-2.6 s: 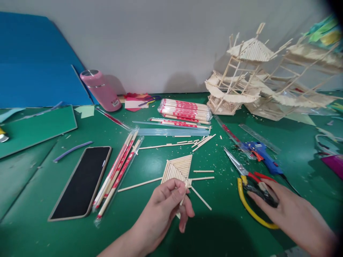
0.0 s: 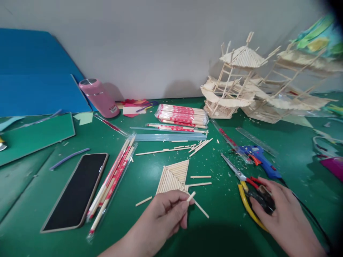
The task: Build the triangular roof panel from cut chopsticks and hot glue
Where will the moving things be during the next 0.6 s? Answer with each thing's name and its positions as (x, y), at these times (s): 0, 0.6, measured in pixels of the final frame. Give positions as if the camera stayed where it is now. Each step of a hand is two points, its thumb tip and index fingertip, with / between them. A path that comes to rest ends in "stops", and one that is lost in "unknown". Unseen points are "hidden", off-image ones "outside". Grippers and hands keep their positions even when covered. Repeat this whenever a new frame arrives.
long wooden chopstick: (189, 199) (201, 184)
left hand: (192, 200)/(195, 209) (205, 185)/(209, 187)
right hand: (254, 195)/(256, 180) (257, 199)/(258, 188)

